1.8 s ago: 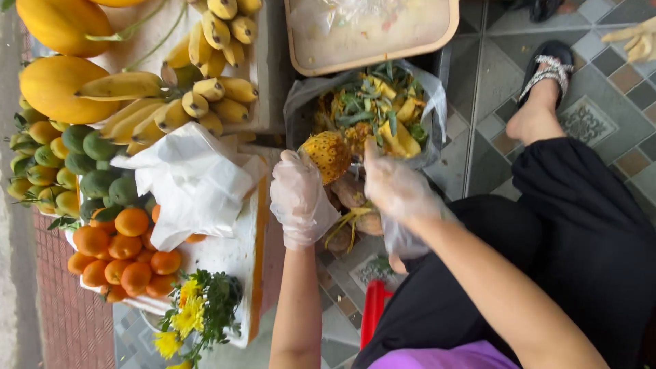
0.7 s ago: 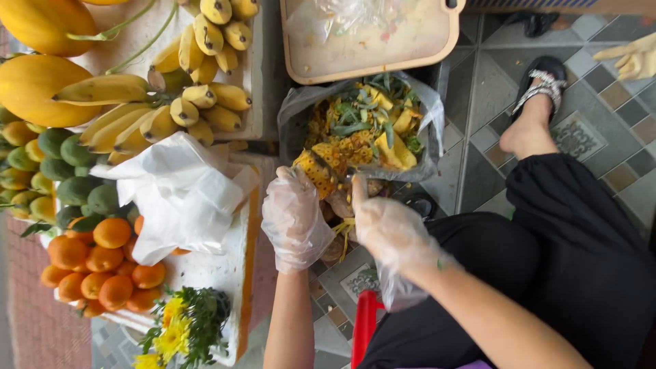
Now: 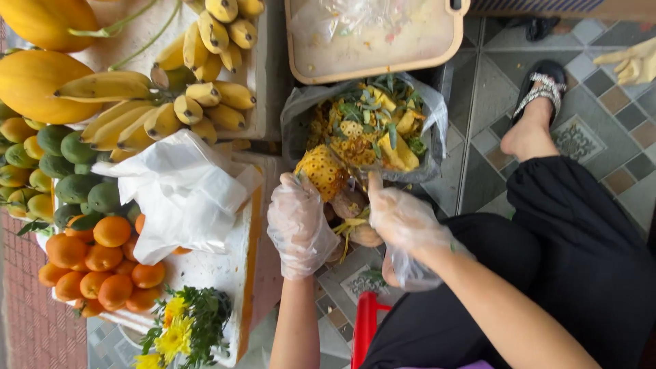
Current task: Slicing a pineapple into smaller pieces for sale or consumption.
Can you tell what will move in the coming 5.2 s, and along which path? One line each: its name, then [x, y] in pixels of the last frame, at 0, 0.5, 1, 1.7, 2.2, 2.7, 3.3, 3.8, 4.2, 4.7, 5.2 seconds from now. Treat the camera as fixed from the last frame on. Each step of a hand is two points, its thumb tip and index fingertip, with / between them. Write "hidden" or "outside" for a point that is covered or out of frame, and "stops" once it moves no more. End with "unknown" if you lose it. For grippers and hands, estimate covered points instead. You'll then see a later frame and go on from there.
peeled pineapple: [322, 172] [319, 158] [325, 168] [327, 173] [324, 176] [320, 175] [323, 173] [318, 172] [325, 166] [318, 169] [322, 179]
knife with wooden handle: [348, 171] [348, 160] [338, 184] [348, 175] [354, 170] [355, 172] [355, 173] [337, 191] [336, 179] [336, 181] hidden
left hand: [306, 182]/[297, 185] [292, 166]/[284, 177] [311, 169]/[300, 170] [313, 178]/[303, 181] [309, 197]/[296, 185] [301, 200]/[292, 193] [302, 208]/[288, 189] [300, 185]/[286, 170] [310, 157]/[302, 162] [318, 175]/[311, 171] [317, 185]/[310, 181]
right hand: [382, 208]/[380, 177] [369, 177]/[365, 151] [370, 228]/[368, 190] [367, 181]/[363, 169] [375, 193]/[377, 164] [366, 171]/[371, 166] [371, 175]/[372, 168] [374, 242]/[374, 198] [362, 221]/[368, 184] [361, 220]/[366, 181] [354, 183]/[356, 162]

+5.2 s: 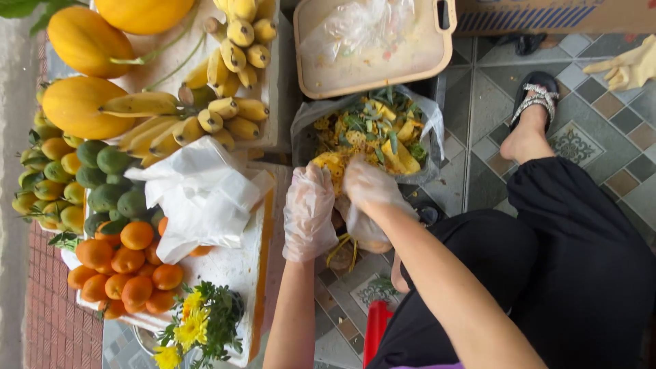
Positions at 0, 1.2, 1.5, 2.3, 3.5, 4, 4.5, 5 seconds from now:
peeled pineapple: [328, 170] [325, 165] [325, 168] [326, 167] [321, 181] [320, 182] [330, 166] [328, 170]
knife with wooden handle: hidden [339, 173] [346, 170] [351, 173] [342, 173] [354, 162] [343, 177] [354, 165]
left hand: [323, 176]/[317, 173] [322, 162]/[315, 166] [323, 170]/[316, 173] [324, 174]/[317, 173] [318, 206]/[307, 196] [309, 200]/[300, 195] [325, 169]/[311, 170] [316, 178]/[309, 183]
right hand: [358, 178]/[360, 160] [368, 206]/[369, 179] [368, 198]/[365, 172] [379, 215]/[380, 182] [372, 198]/[366, 169] [369, 189]/[377, 153] [374, 222]/[375, 186] [367, 193]/[372, 166]

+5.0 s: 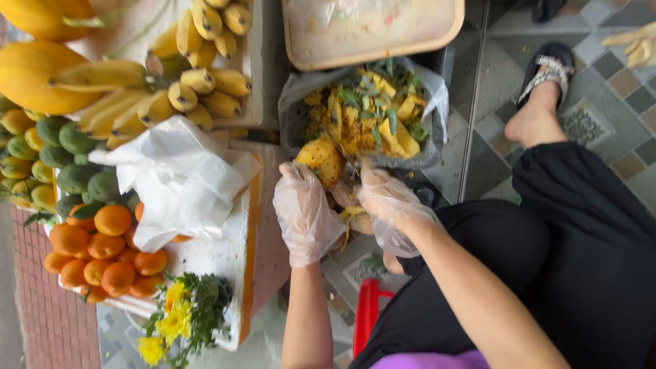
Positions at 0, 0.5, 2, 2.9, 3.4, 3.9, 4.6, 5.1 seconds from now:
peeled pineapple: [319, 162] [311, 165] [312, 175] [312, 172] [313, 164] [316, 154] [327, 153] [313, 152]
knife with wooden handle: [347, 156] [329, 166] [337, 178] [354, 163] [341, 181] [335, 173] [361, 171] [343, 147]
left hand: [306, 171]/[298, 177] [315, 172]/[302, 176] [296, 198]/[296, 196] [305, 213]/[289, 198] [297, 193]/[293, 175] [297, 167]/[292, 146] [308, 172]/[303, 155] [288, 169]/[285, 154]
right hand: [361, 186]/[366, 156] [358, 201]/[364, 180] [358, 212]/[374, 172] [374, 178]/[375, 176] [376, 230]/[391, 223] [377, 237]/[384, 207] [385, 202]/[388, 200] [367, 185]/[370, 174]

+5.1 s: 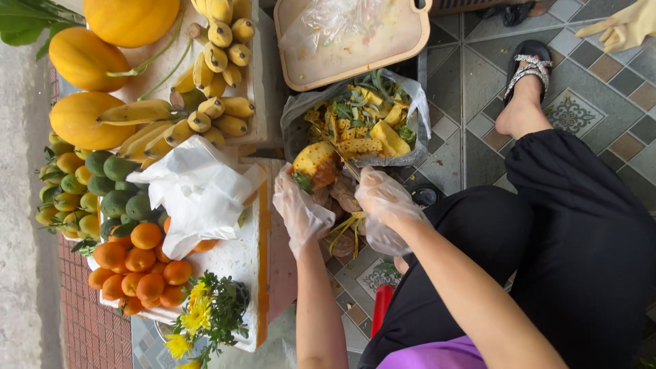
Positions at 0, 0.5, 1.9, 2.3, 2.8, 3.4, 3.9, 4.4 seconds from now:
peeled pineapple: [316, 164] [309, 158] [322, 156] [333, 166] [326, 168] [322, 167] [322, 160] [328, 162]
knife with wooden handle: [343, 159] [325, 142] [338, 146] [357, 173] [349, 181] [346, 180] [347, 167] [349, 164]
left hand: [294, 181]/[292, 168] [285, 184]/[282, 171] [343, 174]/[309, 139] [331, 186]/[306, 148] [347, 185]/[300, 148] [345, 183]/[304, 148] [341, 175]/[306, 150] [339, 177]/[317, 158]
right hand: [368, 192]/[370, 182] [366, 190]/[370, 186] [353, 196]/[357, 194] [355, 202]/[365, 205] [387, 216]/[398, 210] [394, 217]/[397, 210] [365, 185]/[371, 181] [365, 175]/[365, 174]

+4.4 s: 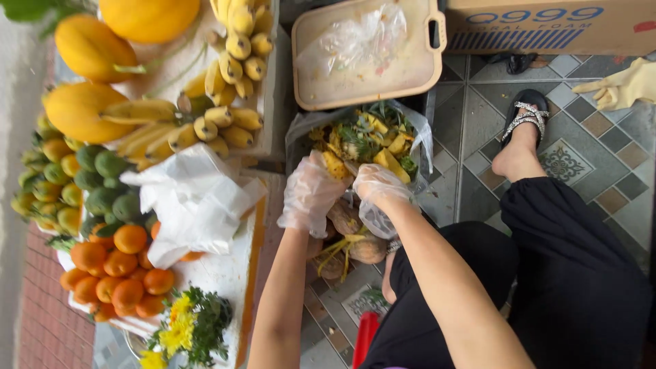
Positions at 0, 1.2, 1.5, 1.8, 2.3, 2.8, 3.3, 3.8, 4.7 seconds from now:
peeled pineapple: [333, 165] [331, 156] [331, 143] [325, 90] [367, 71] [373, 67] [373, 74] [374, 67] [340, 125]
knife with wooden handle: [352, 170] [344, 161] [373, 160] [375, 142] [405, 84] [368, 66] [368, 70] [381, 123] [359, 157]
left hand: [343, 181]/[322, 161] [342, 169]/[323, 139] [344, 161]/[324, 125] [334, 96]/[299, 77] [387, 84]/[342, 55] [366, 91]/[350, 52] [371, 91]/[355, 61] [378, 90]/[353, 47] [332, 126]/[321, 120]
right hand: [366, 182]/[366, 182] [378, 197]/[386, 195] [376, 186]/[386, 184] [388, 187]/[399, 191] [408, 132]/[424, 133] [381, 123]/[393, 124] [380, 125]/[388, 125] [384, 141]/[393, 145] [380, 180]/[385, 183]

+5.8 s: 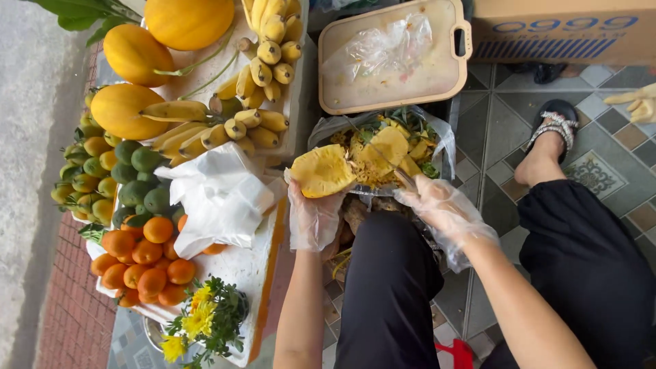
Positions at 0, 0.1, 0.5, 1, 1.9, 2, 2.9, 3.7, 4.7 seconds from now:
peeled pineapple: [322, 171] [320, 168] [324, 160] [324, 171] [383, 142] [400, 159] [406, 151] [404, 136] [337, 158]
knife with wooden handle: [387, 162] [381, 156] [352, 175] [355, 180] [403, 207] [443, 171] [526, 100] [476, 94] [366, 185]
left hand: [290, 179]/[308, 157] [285, 172]/[314, 151] [295, 174]/[319, 151] [316, 181]/[326, 168] [313, 183]/[322, 186] [308, 196]/[313, 202] [415, 136]/[410, 136] [394, 145]/[391, 135] [324, 162]/[332, 148]
right hand: [402, 198]/[419, 198] [404, 192]/[421, 187] [411, 215]/[415, 200] [415, 217]/[415, 202] [408, 219]/[413, 213] [433, 191]/[443, 192] [469, 145]/[471, 149] [438, 146]/[449, 145] [409, 234]/[414, 210]

